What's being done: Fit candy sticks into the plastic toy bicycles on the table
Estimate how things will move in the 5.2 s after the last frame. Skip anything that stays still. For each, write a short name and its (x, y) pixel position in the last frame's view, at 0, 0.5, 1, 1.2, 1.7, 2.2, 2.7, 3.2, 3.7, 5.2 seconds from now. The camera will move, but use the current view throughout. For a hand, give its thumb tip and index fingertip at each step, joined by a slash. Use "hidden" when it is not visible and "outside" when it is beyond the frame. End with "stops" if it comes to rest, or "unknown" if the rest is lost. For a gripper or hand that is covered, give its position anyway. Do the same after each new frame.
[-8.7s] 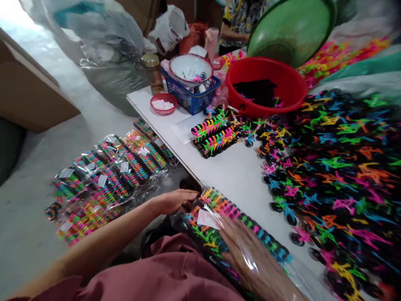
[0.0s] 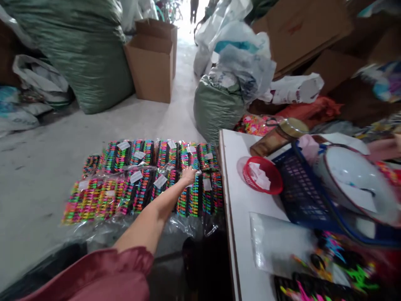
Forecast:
clear bag packed with toy bicycles: (190, 194) (195, 238) stops
black grid rack of toy bicycles: (326, 291) (326, 291) (306, 292) (277, 266) outside outside outside outside outside outside

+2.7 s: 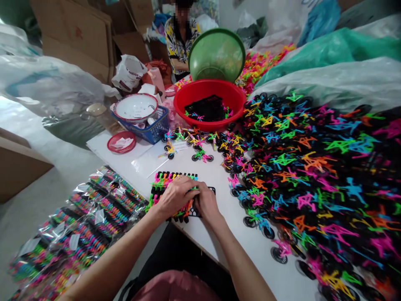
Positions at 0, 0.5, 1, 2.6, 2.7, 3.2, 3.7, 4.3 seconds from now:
black grid rack of toy bicycles: (182, 198) (180, 198) (177, 192) (181, 185) (180, 184) (180, 199) (193, 195) (174, 200)
blue toy bicycle: (195, 180) (189, 171) (189, 171) (189, 171) (189, 171) (189, 171) hidden hidden
green toy bicycle: hidden hidden (214, 145) (195, 192) (190, 187) (186, 199) (183, 211) (183, 211)
yellow toy bicycle: hidden hidden hidden hidden hidden (189, 137) (200, 155) (215, 180)
left hand: (197, 189)/(199, 185) (193, 185)/(197, 186) (190, 178)/(193, 180) (192, 202)/(194, 197) (190, 200)/(194, 199) (192, 199)/(195, 192) (187, 187)/(187, 188) (186, 194)/(191, 195)
right hand: (198, 193)/(193, 188) (203, 151)/(205, 149) (216, 149)/(218, 151) (193, 200)/(189, 198) (193, 201)/(188, 200) (192, 137)/(193, 136) unknown

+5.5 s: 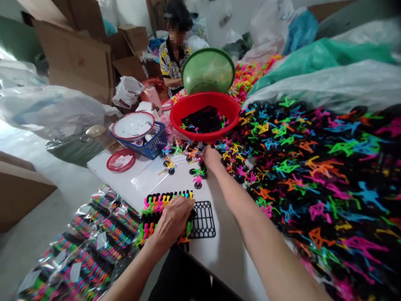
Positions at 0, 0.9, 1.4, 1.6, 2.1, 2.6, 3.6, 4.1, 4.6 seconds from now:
black grid rack of toy bicycles: (177, 218) (173, 228) (173, 230) (174, 222) (170, 227) (168, 222) (169, 219) (164, 216) (169, 215)
blue toy bicycle: hidden hidden (199, 249) (193, 230) (188, 231) stops
pink toy bicycle: hidden hidden hidden (199, 163) (199, 163) (190, 156) (205, 194) (188, 190) (195, 191)
left hand: (192, 206)/(198, 202) (187, 206)/(197, 204) (199, 247)/(203, 234) (197, 247)/(199, 245) (193, 211)/(196, 212) (188, 210)/(194, 215) (188, 203)/(195, 201) (191, 203)/(195, 199) (194, 203)/(199, 201)

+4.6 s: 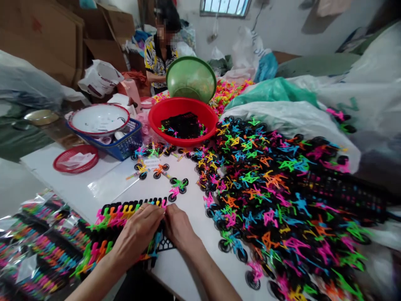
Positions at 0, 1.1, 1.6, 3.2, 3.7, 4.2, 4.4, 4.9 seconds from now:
black grid rack of toy bicycles: (128, 236) (110, 229) (125, 221) hidden (124, 234) (127, 231) (127, 232) (121, 234)
pink toy bicycle: (164, 204) (142, 195) (142, 195) hidden hidden hidden hidden hidden
pink and yellow toy bicycle: hidden (181, 166) (176, 205) hidden hidden hidden hidden hidden
orange toy bicycle: (161, 171) (161, 171) (161, 171) (173, 181) (185, 185) (169, 208) (169, 213) (168, 204)
left hand: (162, 218)/(168, 214) (142, 205)/(151, 202) (183, 216)/(181, 204) unknown
right hand: (168, 216)/(166, 216) (184, 172)/(186, 169) (175, 220)/(180, 218) (159, 183)/(162, 180) (169, 187)/(175, 191) (168, 216)/(164, 214) (169, 218)/(162, 214) (164, 218)/(165, 221)

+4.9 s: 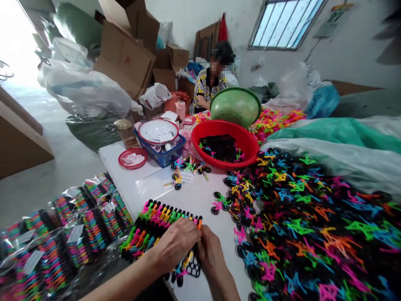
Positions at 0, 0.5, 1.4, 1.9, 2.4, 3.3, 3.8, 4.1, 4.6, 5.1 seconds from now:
black grid rack of toy bicycles: (163, 238) (170, 225) hidden hidden (152, 262) (169, 270) (165, 264) (165, 256) (165, 248) (166, 257)
blue toy bicycle: hidden (180, 161) hidden hidden (217, 223) (228, 273) (211, 299) (197, 300) (202, 281) (202, 296)
left hand: (199, 242)/(199, 245) (201, 228)/(196, 235) unknown
right hand: (197, 238)/(196, 242) (189, 161)/(184, 161) (190, 177)/(187, 175) unknown

